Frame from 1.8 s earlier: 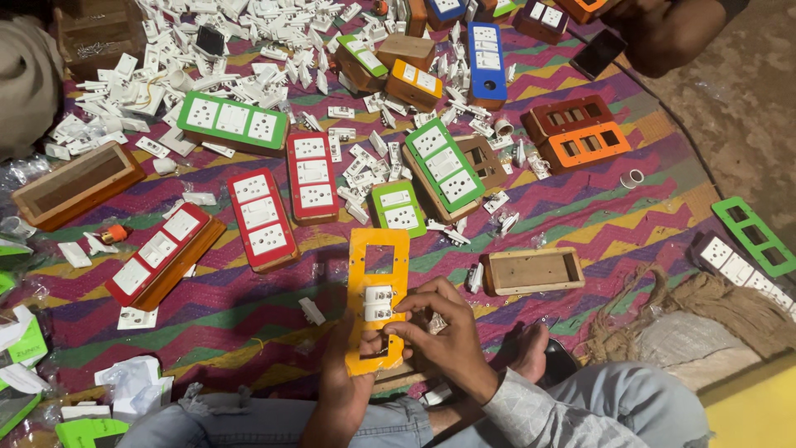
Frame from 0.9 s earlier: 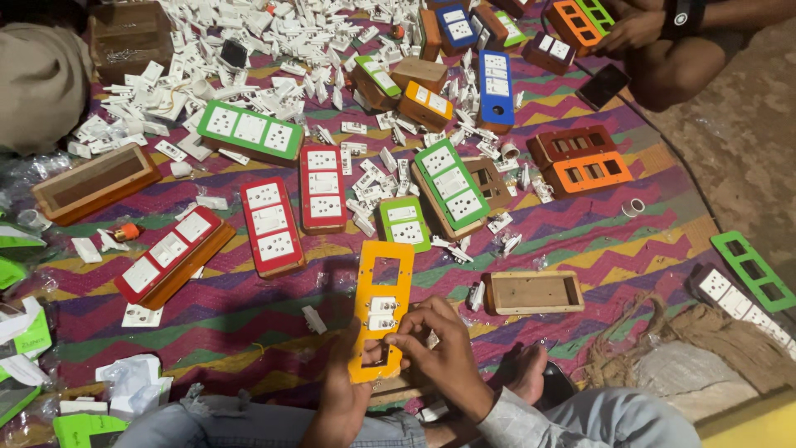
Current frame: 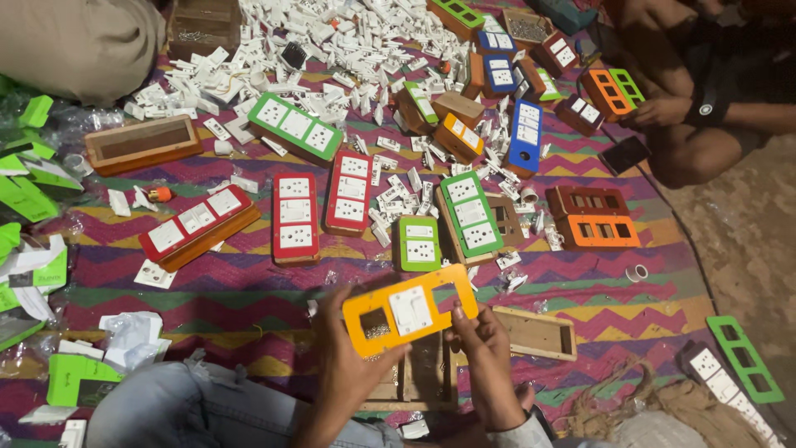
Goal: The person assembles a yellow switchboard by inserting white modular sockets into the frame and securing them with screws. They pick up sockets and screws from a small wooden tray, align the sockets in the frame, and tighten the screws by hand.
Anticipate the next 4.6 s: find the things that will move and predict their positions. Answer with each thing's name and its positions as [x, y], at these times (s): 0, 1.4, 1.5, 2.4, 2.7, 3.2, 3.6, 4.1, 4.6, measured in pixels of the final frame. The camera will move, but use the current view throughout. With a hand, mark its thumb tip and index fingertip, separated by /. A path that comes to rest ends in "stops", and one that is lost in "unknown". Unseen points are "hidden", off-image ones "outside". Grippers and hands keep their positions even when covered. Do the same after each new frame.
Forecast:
yellow switchboard plate with white switches: [410, 310] [393, 306] [393, 306] [385, 307] [387, 306] [382, 310] [381, 311] [378, 307] [382, 305]
left hand: [399, 343]/[353, 296] [379, 320]/[376, 317] [380, 320]/[377, 317] [374, 322]/[372, 312] [380, 326]/[377, 314] [365, 313]/[362, 323] [364, 312]/[361, 321] [381, 324]/[371, 304] [372, 314]/[365, 307]
right hand: [456, 313]/[452, 307] [424, 341]/[418, 300] [425, 343]/[411, 303] [429, 353]/[403, 304] [435, 353]/[405, 303] [425, 353]/[398, 318] [429, 357]/[398, 323] [416, 352]/[397, 324] [413, 345]/[401, 324]

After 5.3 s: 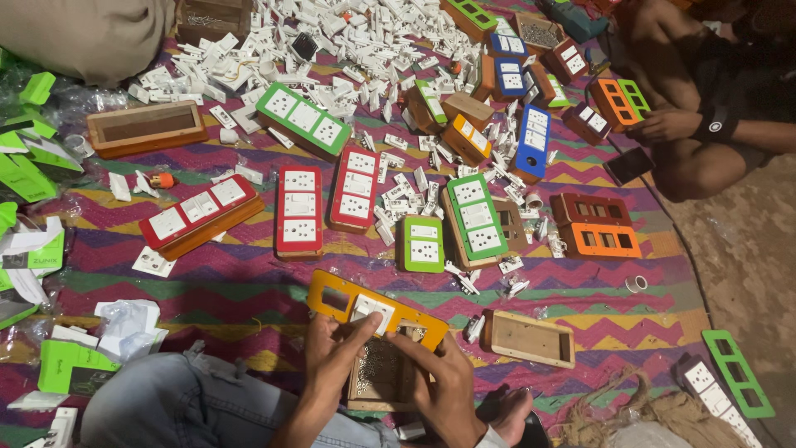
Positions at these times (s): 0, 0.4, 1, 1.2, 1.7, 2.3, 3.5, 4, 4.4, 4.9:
yellow switchboard plate with white switches: [374, 312] [377, 313] [379, 307] [381, 308] [383, 303] [388, 311] [406, 339] [402, 338] stops
left hand: [376, 319]/[368, 312] [364, 310]/[357, 306] [381, 320]/[360, 294] [380, 320]/[357, 295] [374, 318]/[357, 293] [381, 325]/[371, 308] [398, 340]/[388, 328] [397, 339]/[385, 318] [390, 335]/[382, 319] [388, 336]/[379, 325]
right hand: [414, 362]/[395, 333] [411, 358]/[397, 334] [401, 354]/[395, 337] [403, 351]/[397, 334] [398, 352]/[396, 331] [430, 328]/[439, 313] [411, 341]/[422, 330] [410, 338]/[420, 330] [405, 340]/[414, 326] [401, 343]/[410, 332]

